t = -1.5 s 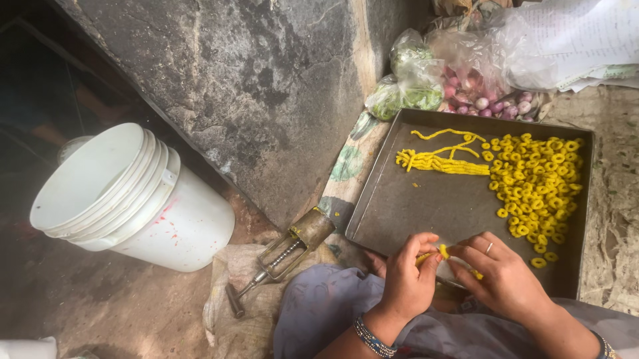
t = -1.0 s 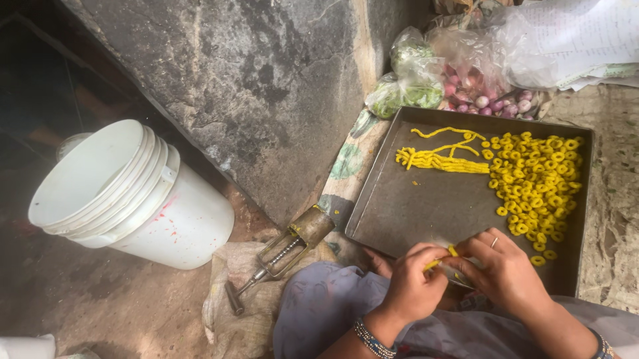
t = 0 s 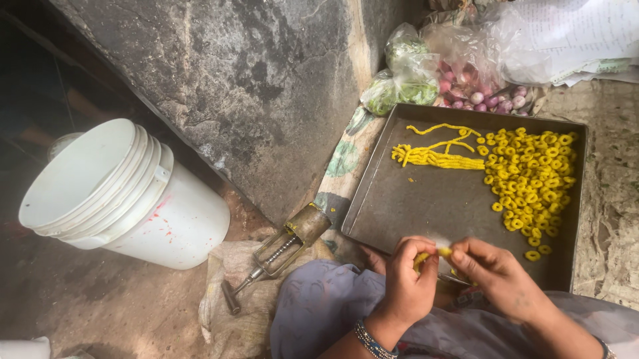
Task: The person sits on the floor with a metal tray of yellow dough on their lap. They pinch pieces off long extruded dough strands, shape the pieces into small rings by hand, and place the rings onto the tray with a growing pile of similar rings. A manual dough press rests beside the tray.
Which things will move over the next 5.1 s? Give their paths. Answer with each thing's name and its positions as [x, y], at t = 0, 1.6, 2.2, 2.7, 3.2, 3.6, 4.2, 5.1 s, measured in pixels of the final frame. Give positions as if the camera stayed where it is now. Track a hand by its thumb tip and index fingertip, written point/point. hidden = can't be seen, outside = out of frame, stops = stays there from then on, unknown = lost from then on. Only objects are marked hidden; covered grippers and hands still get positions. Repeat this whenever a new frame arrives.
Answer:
short yellow dough strand: [429, 256] [373, 305] [369, 325] [357, 326] [345, 316] [347, 321] [329, 321] [346, 314]
left hand: [431, 256]/[429, 246] [374, 311]/[371, 302] [361, 335]/[368, 321] [352, 338]/[356, 292] [346, 320]/[343, 312] [333, 322]/[336, 314] [327, 330]/[338, 302] [324, 324]/[317, 277]
right hand: [454, 260]/[449, 262] [404, 313]/[399, 306] [386, 335]/[393, 319] [405, 300]/[403, 291] [374, 317]/[375, 316] [360, 338]/[361, 322] [425, 286]/[422, 267] [349, 321]/[366, 311]

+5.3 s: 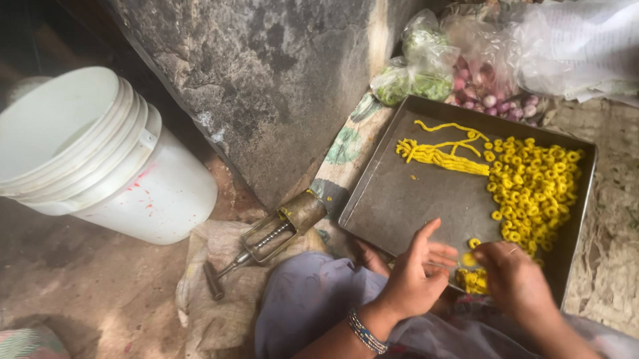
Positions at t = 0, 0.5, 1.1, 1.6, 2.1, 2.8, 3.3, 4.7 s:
bundle of yellow dough strands: [440, 159] [435, 156] [412, 175] [403, 173] stops
long wavy yellow dough strand: [452, 125] [452, 125] [452, 125] [452, 125] [452, 125] [445, 130] [443, 226] [410, 233]
left hand: [442, 268]/[433, 219] [392, 224]/[382, 195] [402, 230]/[401, 209] [409, 233]/[410, 218] [396, 232]/[402, 221] [390, 212]/[393, 201] [426, 206]/[420, 188] [410, 219]/[419, 179]
right hand: [485, 259]/[482, 254] [457, 167]/[463, 147] [411, 207]/[415, 195] [433, 144]/[433, 129] [426, 136]/[430, 133] [433, 105]/[436, 102] [444, 202]/[442, 194] [426, 218]/[422, 193]

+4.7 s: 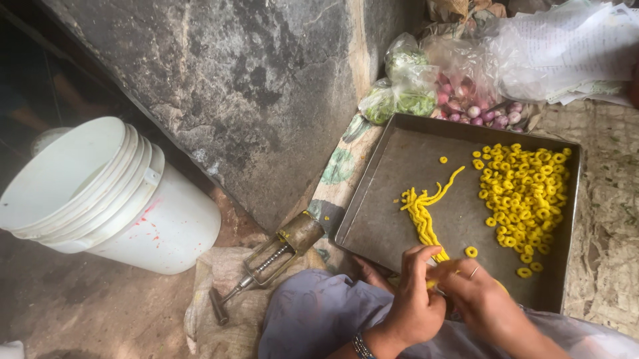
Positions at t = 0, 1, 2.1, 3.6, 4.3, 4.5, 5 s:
long wavy yellow dough strand: [432, 283] [436, 278] [428, 278] [417, 280] [427, 279] [437, 280] [431, 282]
left hand: [430, 292]/[435, 249] [427, 284]/[437, 271] [426, 281]/[424, 267] [421, 285]/[421, 275] [423, 288]/[428, 278] stops
right hand: [448, 289]/[441, 261] [447, 286]/[454, 273] [446, 290]/[447, 276] [445, 286]/[440, 282] [451, 279]/[444, 279] [440, 288]/[441, 286] [440, 289]/[440, 288]

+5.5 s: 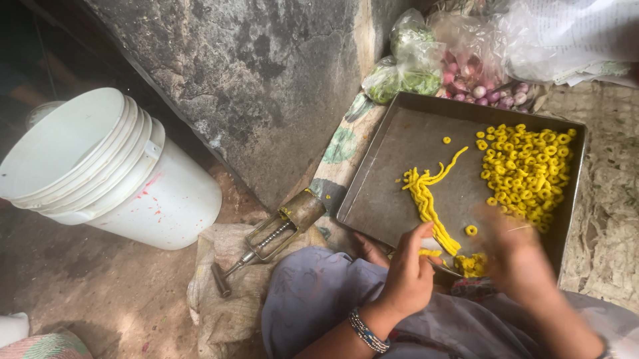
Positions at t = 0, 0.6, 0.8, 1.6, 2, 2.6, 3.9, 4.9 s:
long wavy yellow dough strand: [430, 253] [435, 250] [443, 254] hidden hidden hidden hidden hidden
small yellow dough piece: hidden hidden hidden hidden hidden hidden [435, 233] [415, 229]
left hand: [424, 259]/[431, 226] [430, 256]/[430, 249] [431, 264]/[439, 255] [408, 227]/[409, 211] [408, 222]/[407, 208] [406, 217]/[405, 203] [430, 233]/[431, 224] [422, 231]/[417, 221]
right hand: [485, 244]/[481, 217] [445, 258]/[442, 255] [439, 265]/[449, 258] [439, 242]/[448, 238] [436, 240]/[445, 236] [398, 200]/[405, 178] [444, 247]/[445, 234] [440, 236]/[437, 233]

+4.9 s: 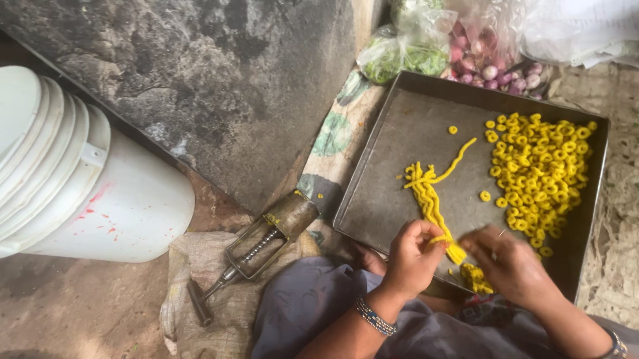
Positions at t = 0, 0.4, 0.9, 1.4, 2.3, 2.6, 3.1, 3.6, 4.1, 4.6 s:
curved yellow dough strand: [457, 160] [457, 160] [457, 160] [457, 160] [457, 160] [457, 160] [448, 156] [467, 247] [483, 268] [487, 274]
small yellow dough piece: [438, 239] [450, 245] [446, 249] [444, 242] hidden hidden hidden hidden hidden hidden
left hand: [447, 243]/[440, 230] [445, 246]/[444, 234] [440, 252]/[452, 243] [436, 244]/[437, 230] [407, 225]/[394, 193] [400, 220]/[387, 191] [410, 218]/[405, 195] [468, 253]/[456, 220] [465, 260]/[467, 243] [460, 277]/[472, 262]
right hand: [468, 249]/[463, 244] [457, 257]/[459, 245] [474, 244]/[475, 236] [450, 249]/[453, 238] [500, 196]/[488, 184] [418, 186]/[407, 168] [441, 157]/[450, 144] [484, 242]/[485, 232] [475, 270]/[481, 256] [477, 265]/[486, 255]

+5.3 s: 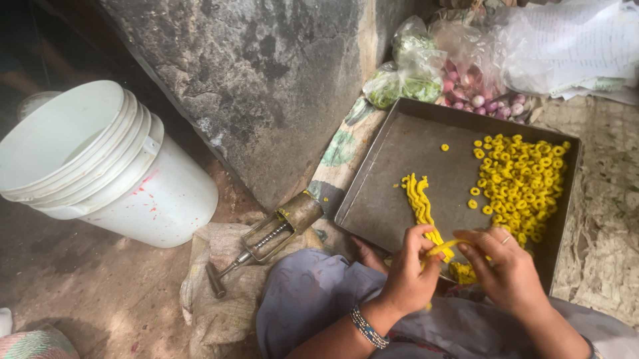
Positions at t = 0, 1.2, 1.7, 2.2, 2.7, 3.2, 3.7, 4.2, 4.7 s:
curved yellow dough strand: [444, 247] [438, 258] [439, 255] [449, 262] [444, 263] [439, 256] [442, 260] [446, 262] [430, 266]
left hand: [438, 257]/[432, 228] [436, 268]/[444, 240] [440, 262]/[433, 233] [440, 261]/[442, 248] [438, 267]/[447, 259] [437, 262]/[432, 233] [434, 261]/[434, 249] [432, 264]/[438, 258] [428, 273]/[432, 236]
right hand: [462, 257]/[459, 245] [490, 239]/[489, 228] [461, 261]/[458, 251] [451, 275]/[455, 261] [462, 262]/[466, 254] [456, 274]/[446, 261] [450, 274]/[449, 261] [449, 272]/[454, 261] [495, 247]/[501, 224]

